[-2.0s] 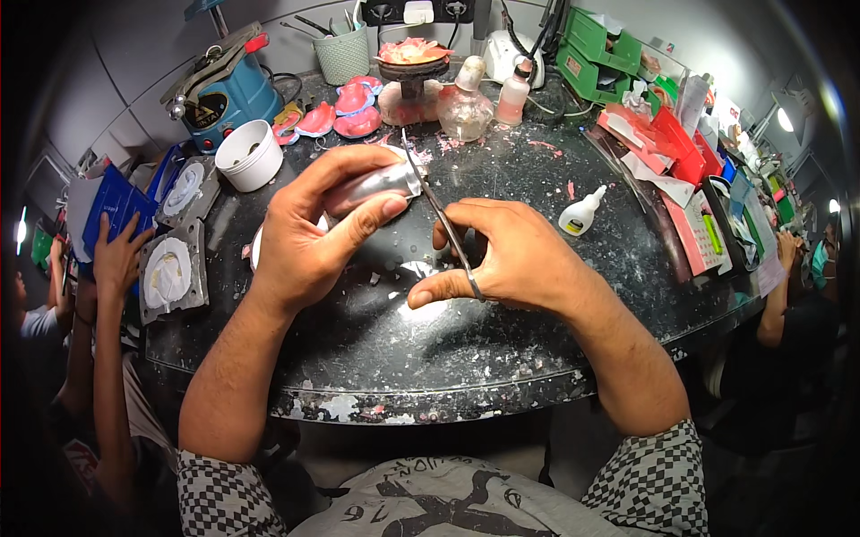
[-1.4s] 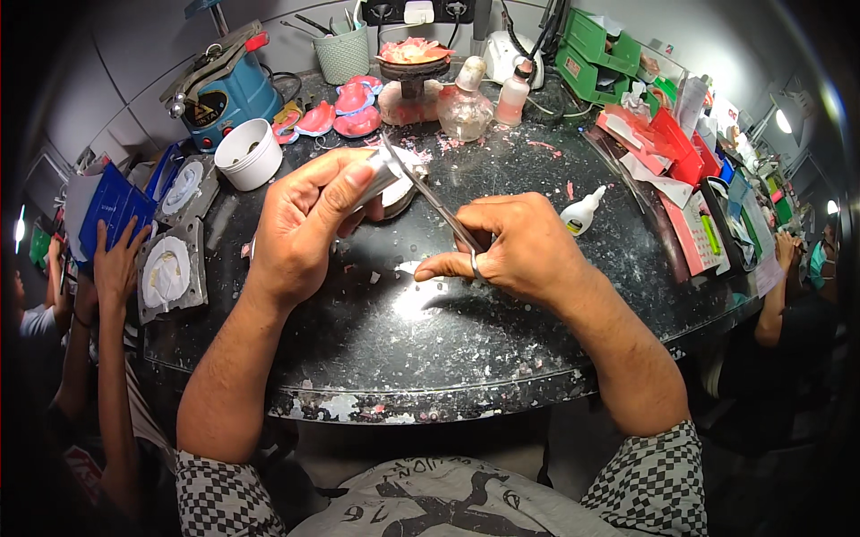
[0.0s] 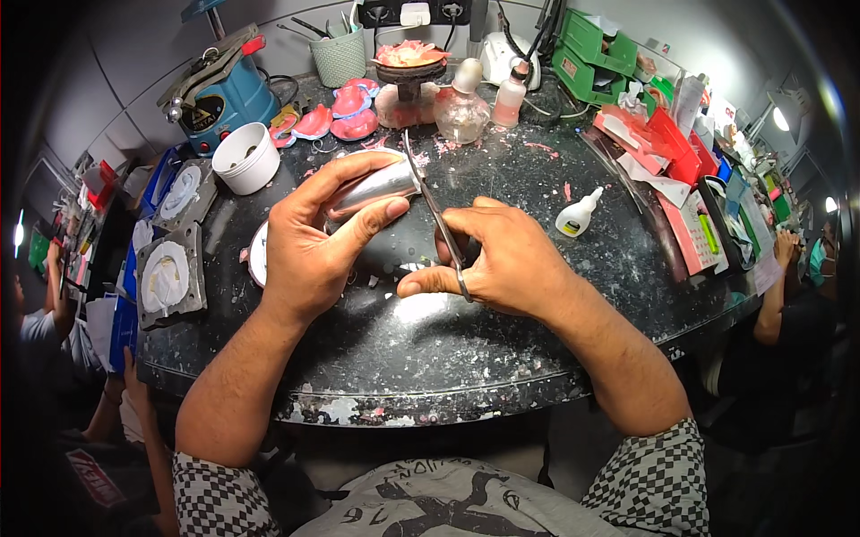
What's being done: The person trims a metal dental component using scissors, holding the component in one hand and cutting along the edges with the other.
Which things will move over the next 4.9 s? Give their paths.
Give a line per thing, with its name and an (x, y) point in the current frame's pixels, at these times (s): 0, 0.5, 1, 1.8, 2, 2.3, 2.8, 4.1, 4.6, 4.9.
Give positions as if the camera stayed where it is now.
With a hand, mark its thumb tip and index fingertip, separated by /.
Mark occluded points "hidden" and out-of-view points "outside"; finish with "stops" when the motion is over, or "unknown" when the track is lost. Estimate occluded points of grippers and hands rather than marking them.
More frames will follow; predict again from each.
silver metal cartridge tube: (372, 189) (347, 174) (367, 188) (376, 197) (364, 190) (370, 185) (362, 179) (349, 179) (369, 192) (369, 192)
left hand: (400, 213)/(390, 162) (363, 179)/(372, 153) (383, 201)/(390, 171) (394, 205)/(400, 180) (386, 197)/(395, 176) (359, 178)/(386, 171) (388, 201)/(374, 151) (368, 176)/(379, 158) (394, 202)/(392, 171) (391, 202)/(390, 175)
right hand: (405, 306)/(462, 256) (408, 293)/(462, 255) (410, 318)/(456, 246) (411, 317)/(463, 247) (412, 304)/(469, 250) (416, 291)/(469, 247) (411, 312)/(464, 251) (412, 292)/(471, 259) (410, 320)/(457, 249) (412, 309)/(462, 247)

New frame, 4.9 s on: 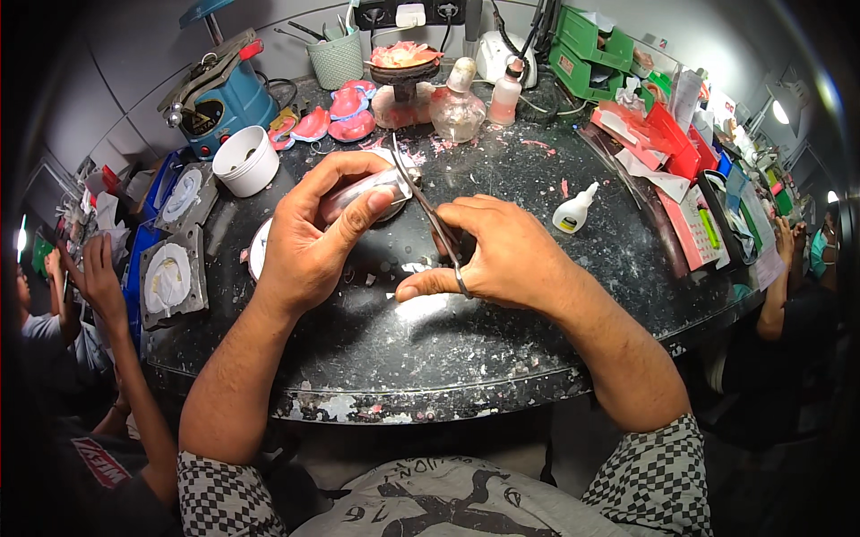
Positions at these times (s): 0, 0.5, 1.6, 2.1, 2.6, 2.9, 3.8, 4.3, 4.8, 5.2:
steel scissors: (427, 208) (423, 201) (422, 210) (441, 198) (433, 213) (433, 212) (427, 203) (439, 203) (435, 219) (426, 206)
left hand: (385, 201)/(384, 175) (351, 171)/(374, 175) (359, 180)/(383, 186) (382, 194)/(375, 162) (399, 215)/(391, 176) (400, 217)/(394, 180) (391, 205)/(386, 174) (369, 185)/(386, 180) (397, 209)/(402, 188) (371, 184)/(393, 189)
right hand: (408, 307)/(458, 246) (408, 287)/(462, 258) (409, 299)/(464, 254) (407, 283)/(466, 251) (411, 313)/(453, 240) (411, 315)/(448, 241) (410, 291)/(464, 246) (410, 303)/(460, 244) (410, 315)/(458, 248) (411, 296)/(463, 252)

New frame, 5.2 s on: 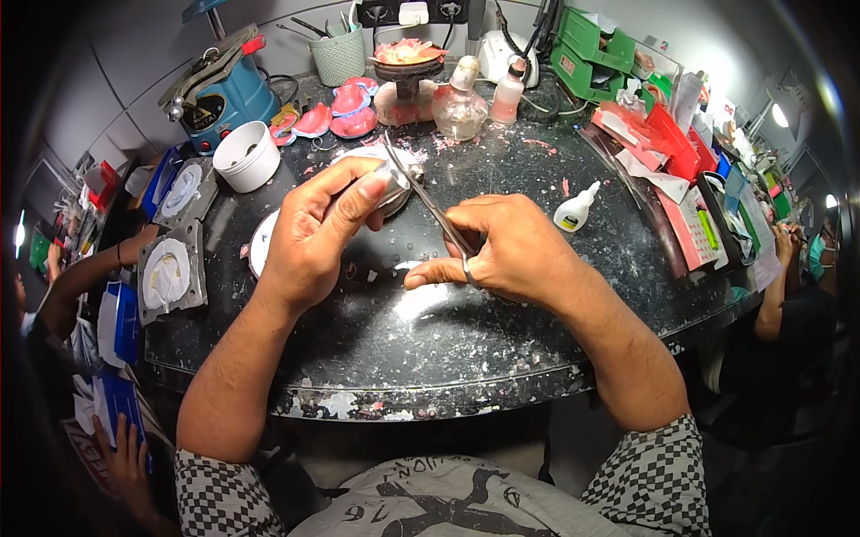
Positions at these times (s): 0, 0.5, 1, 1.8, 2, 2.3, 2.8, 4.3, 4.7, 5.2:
silver metal cartridge tube: (380, 189) (351, 203) (390, 210) (348, 189) (356, 180) (335, 194) (334, 196) (366, 185) (373, 201) (380, 208)
steel scissors: (429, 203) (437, 209) (434, 223) (424, 206) (436, 191) (449, 193) (443, 199) (444, 199) (442, 210) (442, 218)
left hand: (376, 180)/(397, 185) (351, 171)/(384, 198) (384, 192)/(399, 213) (370, 171)/(378, 165) (381, 180)/(383, 168) (312, 180)/(346, 186) (330, 180)/(349, 210) (381, 190)/(391, 166) (406, 207)/(400, 186) (412, 218)/(398, 204)
right hand: (413, 293)/(465, 250) (412, 306)/(462, 254) (412, 323)/(461, 253) (411, 284)/(467, 256) (411, 278)/(472, 252) (409, 284)/(476, 242) (411, 293)/(464, 243) (418, 307)/(455, 237) (429, 318)/(455, 236) (428, 319)/(465, 248)

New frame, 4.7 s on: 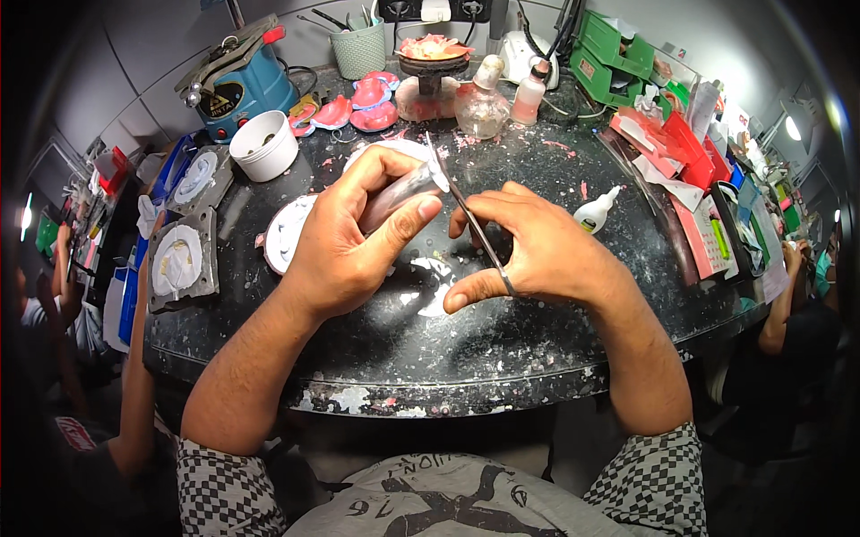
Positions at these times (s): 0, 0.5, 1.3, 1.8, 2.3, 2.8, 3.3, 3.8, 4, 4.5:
steel scissors: (464, 207) (463, 215) (462, 216) (457, 209) (460, 218) (460, 220) (456, 209) (457, 226) (459, 230) (453, 221)
left hand: (432, 203)/(424, 181) (435, 213)/(421, 199) (421, 200)/(424, 189) (420, 201)/(421, 186) (417, 195)/(425, 189) (431, 213)/(432, 197) (401, 183)/(417, 189) (413, 201)/(425, 202) (423, 209)/(428, 207) (412, 197)/(421, 207)
right hand: (448, 315)/(474, 234) (446, 315)/(483, 247) (446, 320)/(484, 252) (442, 310)/(495, 257) (445, 325)/(480, 257) (442, 327)/(490, 256) (442, 303)/(493, 255) (439, 333)/(484, 262) (440, 335)/(483, 261) (441, 328)/(489, 261)

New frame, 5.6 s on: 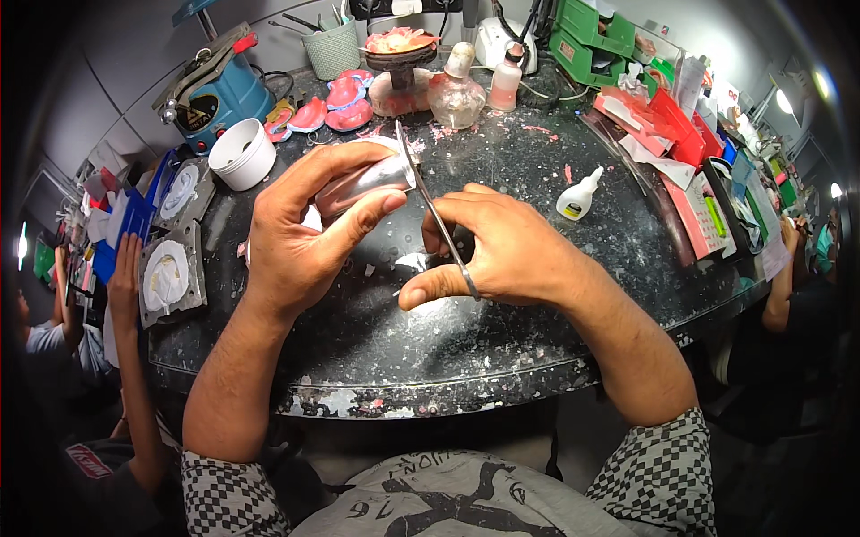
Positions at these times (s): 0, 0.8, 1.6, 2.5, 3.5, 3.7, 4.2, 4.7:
silver metal cartridge tube: (365, 185) (345, 170) (350, 181) (339, 208) (357, 177) (354, 183) (328, 202) (350, 193)
left hand: (392, 203)/(381, 153) (359, 167)/(371, 148) (372, 186)/(370, 151) (311, 147)/(348, 212) (333, 152)/(361, 147) (321, 153)/(357, 158) (320, 180)/(341, 203) (327, 165)/(359, 160)
right hand: (403, 316)/(447, 245) (404, 289)/(458, 242) (402, 302)/(455, 242) (402, 308)/(454, 237) (402, 301)/(454, 236) stops

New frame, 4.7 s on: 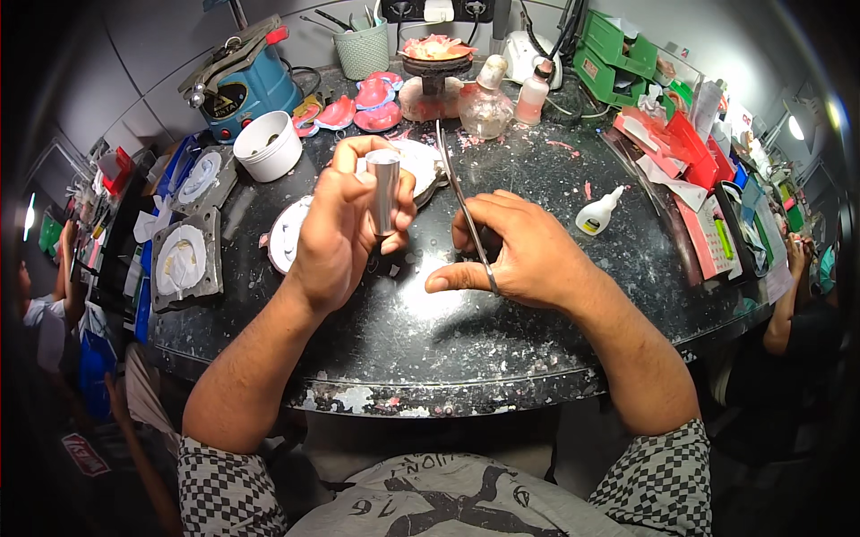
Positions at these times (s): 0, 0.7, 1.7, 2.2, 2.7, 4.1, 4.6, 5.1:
silver metal cartridge tube: (383, 193) (399, 181) (407, 203) (399, 197) (399, 185) (387, 206) (386, 187) (394, 197)
steel scissors: (462, 204) (466, 204) (465, 215) (462, 210) (460, 210) (444, 214) (459, 218) (456, 218)
left hand: (364, 164)/(393, 162) (410, 188)/(407, 159) (432, 216)/(430, 188) (419, 205)/(420, 179) (404, 188)/(410, 176) (380, 168)/(404, 192) (417, 191)/(411, 167) (424, 206)/(417, 175)
right hand: (430, 300)/(483, 247) (434, 301)/(484, 243) (444, 322)/(481, 254) (444, 310)/(497, 258) (444, 295)/(492, 254) (436, 309)/(484, 258) (430, 317)/(464, 260) (429, 324)/(466, 253)

